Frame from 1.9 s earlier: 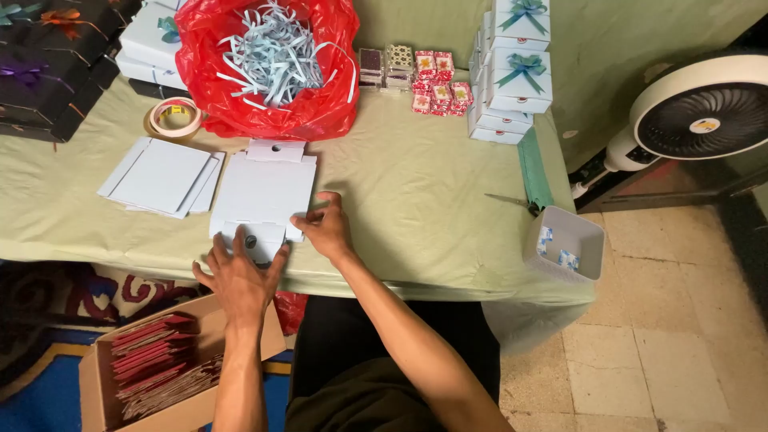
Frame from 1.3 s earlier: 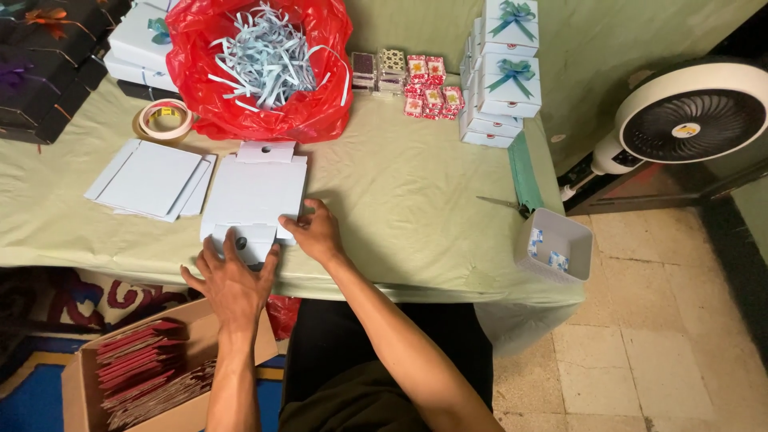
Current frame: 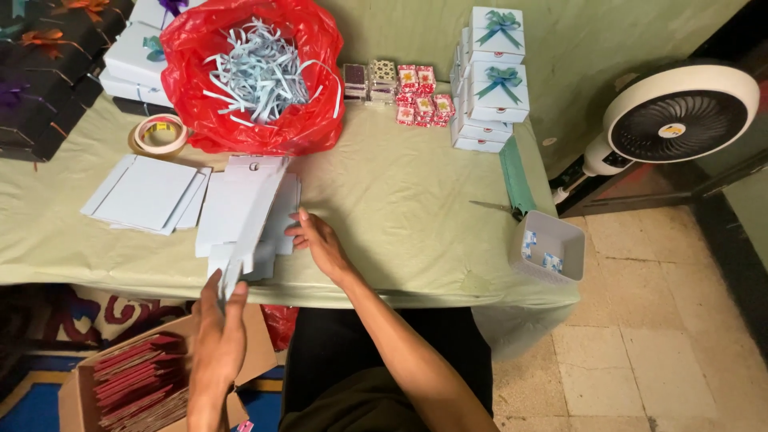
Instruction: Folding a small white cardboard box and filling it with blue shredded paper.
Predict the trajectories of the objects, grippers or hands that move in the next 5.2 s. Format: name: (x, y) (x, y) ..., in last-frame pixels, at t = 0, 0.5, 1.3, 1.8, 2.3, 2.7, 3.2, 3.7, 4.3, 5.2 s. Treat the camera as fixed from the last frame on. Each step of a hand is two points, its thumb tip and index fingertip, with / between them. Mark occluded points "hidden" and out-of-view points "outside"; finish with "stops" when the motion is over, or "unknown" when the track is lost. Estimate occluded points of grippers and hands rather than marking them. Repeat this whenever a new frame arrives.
small white cardboard box: (256, 221) (338, 214) (405, 230) stops
left hand: (236, 283)/(212, 269) (294, 273)/(336, 260) (368, 268)/(359, 261) (381, 235)/(358, 213) (381, 241)/(375, 213) (393, 237)/(394, 222) (395, 238)/(399, 228) (385, 224)/(375, 196) (386, 212)/(379, 186) (385, 210)/(382, 190)
right hand: (304, 212)/(289, 218) (367, 219)/(366, 212) (442, 232)/(463, 216) (435, 237)/(453, 220) (424, 239)/(442, 221) (420, 240)/(430, 226) (418, 241)/(425, 229) (436, 235)/(444, 217) (431, 204)/(434, 187) (429, 205)/(425, 194)

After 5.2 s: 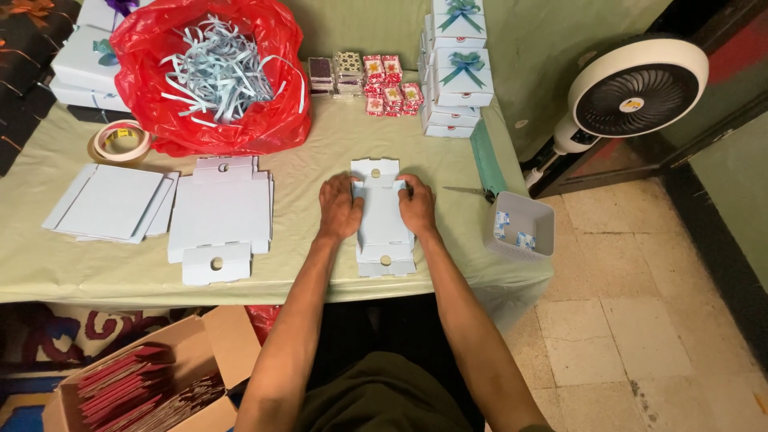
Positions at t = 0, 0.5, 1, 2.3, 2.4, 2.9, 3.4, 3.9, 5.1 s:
left hand: (359, 199)/(355, 179) (360, 200)/(355, 178) (359, 200)/(347, 170) (362, 180)/(356, 181) (356, 177)/(356, 182) (363, 191)/(356, 182) (361, 192)/(356, 179) (357, 180)/(360, 170) (367, 180)/(366, 189)
right hand: (402, 190)/(397, 180) (401, 193)/(397, 180) (403, 196)/(399, 178) (406, 174)/(400, 178) (401, 174)/(400, 178) (394, 190)/(399, 175) (393, 190)/(400, 178) (394, 186)/(399, 179) (394, 184)/(398, 183)

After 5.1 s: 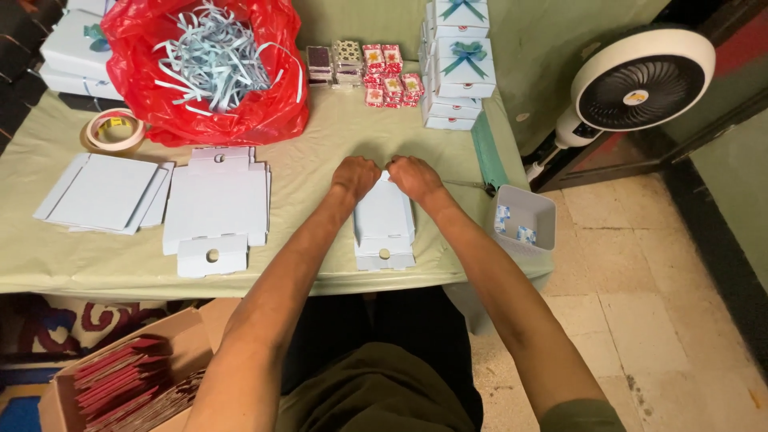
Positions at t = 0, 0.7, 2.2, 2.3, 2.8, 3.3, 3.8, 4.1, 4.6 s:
left hand: (364, 174)/(363, 184) (364, 173)/(362, 182) (363, 173)/(362, 182) (362, 174)/(362, 182) (355, 172)/(359, 175) (355, 182)/(337, 169) (351, 187)/(350, 177) (348, 186)/(347, 170) (358, 197)/(347, 191)
right hand: (392, 178)/(396, 178) (391, 177)/(398, 177) (388, 176)/(391, 175) (387, 178)/(392, 176) (386, 179)/(391, 170) (399, 183)/(402, 172) (399, 183)/(401, 173) (398, 184)/(401, 174) (394, 177)/(382, 167)

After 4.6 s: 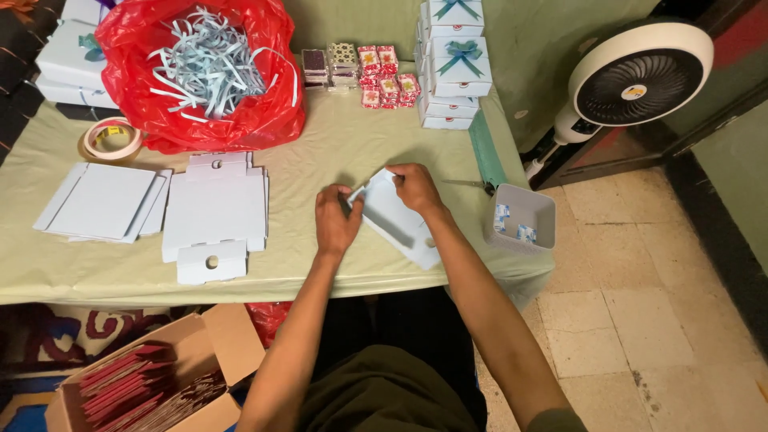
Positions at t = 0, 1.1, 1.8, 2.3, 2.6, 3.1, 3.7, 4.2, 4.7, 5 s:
left hand: (360, 197)/(348, 192) (337, 202)/(332, 201) (358, 196)/(355, 182) (358, 196)/(360, 184) (357, 195)/(356, 183) (359, 193)/(347, 174) (357, 195)/(358, 188) (357, 195)/(348, 167) (350, 188)/(359, 183) (356, 187)/(359, 183)
right hand: (395, 176)/(383, 167) (374, 215)/(358, 211) (409, 189)/(405, 176) (407, 191)/(402, 181) (408, 191)/(400, 183) (408, 193)/(403, 180) (410, 195)/(412, 171) (408, 193)/(406, 181) (419, 189)/(406, 183) (409, 187)/(406, 183)

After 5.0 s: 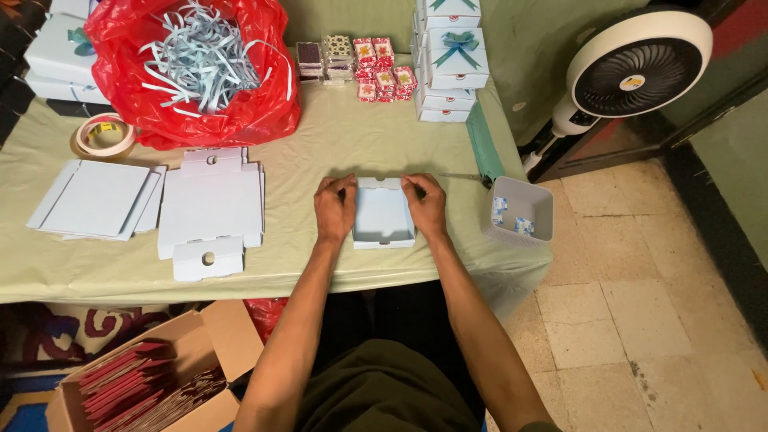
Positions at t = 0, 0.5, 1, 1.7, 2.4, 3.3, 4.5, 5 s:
left hand: (352, 182)/(355, 178) (353, 187)/(356, 176) (361, 193)/(359, 181) (355, 182)/(362, 178) (360, 183)/(363, 185) (360, 189)/(362, 199) (373, 177)/(365, 178) (368, 174)/(360, 178)
right hand: (405, 181)/(402, 178) (400, 186)/(401, 176) (395, 191)/(399, 178) (396, 188)/(399, 179) (393, 187)/(392, 178) (397, 185)/(396, 180) (389, 176)/(394, 176) (386, 175)/(404, 182)

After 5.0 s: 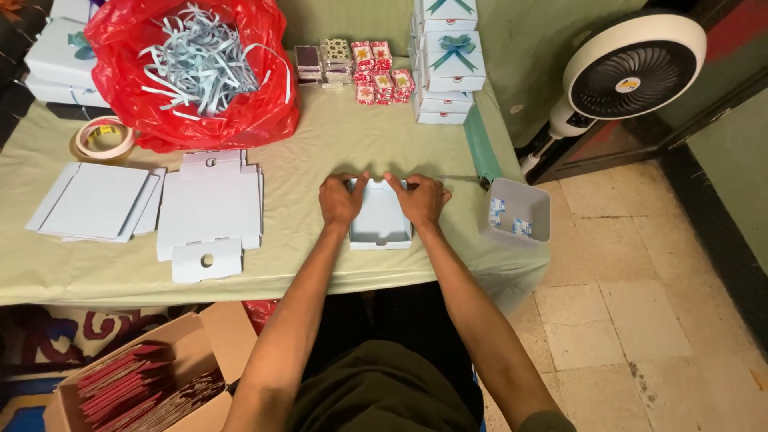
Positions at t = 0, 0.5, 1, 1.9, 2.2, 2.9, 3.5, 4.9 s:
small white cardboard box: (380, 215) (379, 214) (379, 214) (379, 214) (379, 213) (378, 211) (375, 198) (371, 214)
left hand: (367, 175)/(359, 179) (368, 177)/(359, 179) (351, 174)/(354, 183) (357, 177)/(356, 182) (349, 176)/(348, 174) (391, 248)/(356, 191) (346, 224)/(335, 185) (350, 211)/(338, 196)
right hand: (385, 176)/(402, 184) (384, 177)/(400, 184) (396, 176)/(398, 183) (394, 176)/(397, 180) (400, 177)/(399, 180) (404, 177)/(404, 179) (409, 187)/(417, 180) (391, 228)/(404, 216)

